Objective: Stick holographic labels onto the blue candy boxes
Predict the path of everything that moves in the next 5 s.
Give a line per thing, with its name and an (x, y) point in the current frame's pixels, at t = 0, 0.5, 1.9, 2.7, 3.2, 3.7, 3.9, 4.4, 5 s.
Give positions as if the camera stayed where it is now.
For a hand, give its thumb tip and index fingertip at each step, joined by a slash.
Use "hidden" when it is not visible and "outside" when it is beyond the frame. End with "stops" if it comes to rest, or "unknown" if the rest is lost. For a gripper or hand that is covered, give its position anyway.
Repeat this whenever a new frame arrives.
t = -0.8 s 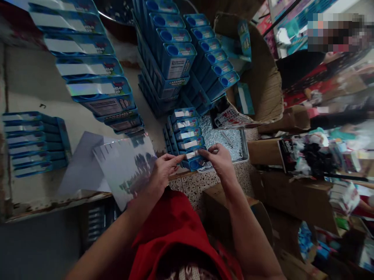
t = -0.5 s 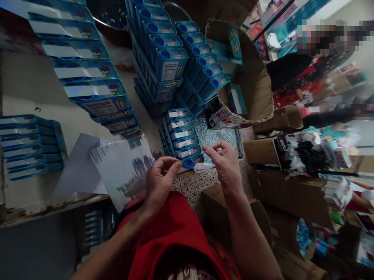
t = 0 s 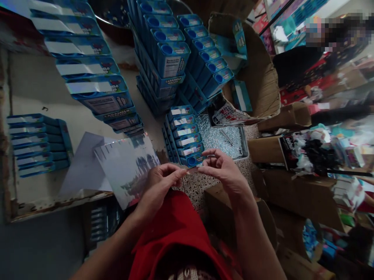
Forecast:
pack of blue candy boxes: (186, 135) (186, 135) (185, 139) outside stops
holographic label strip: (192, 170) (191, 162) (191, 162) outside outside stops
holographic label sheet: (128, 167) (128, 167) (128, 167) (128, 167) (132, 173) (137, 174) (136, 173) (134, 174) (131, 176)
right hand: (198, 164)/(203, 155) (199, 156)/(206, 150) (202, 132)/(186, 138) outside/(30, 134) (132, 158)/(134, 154) (137, 158)/(138, 153) (131, 147)/(128, 143) (121, 153)/(115, 146) (123, 160)/(117, 151)

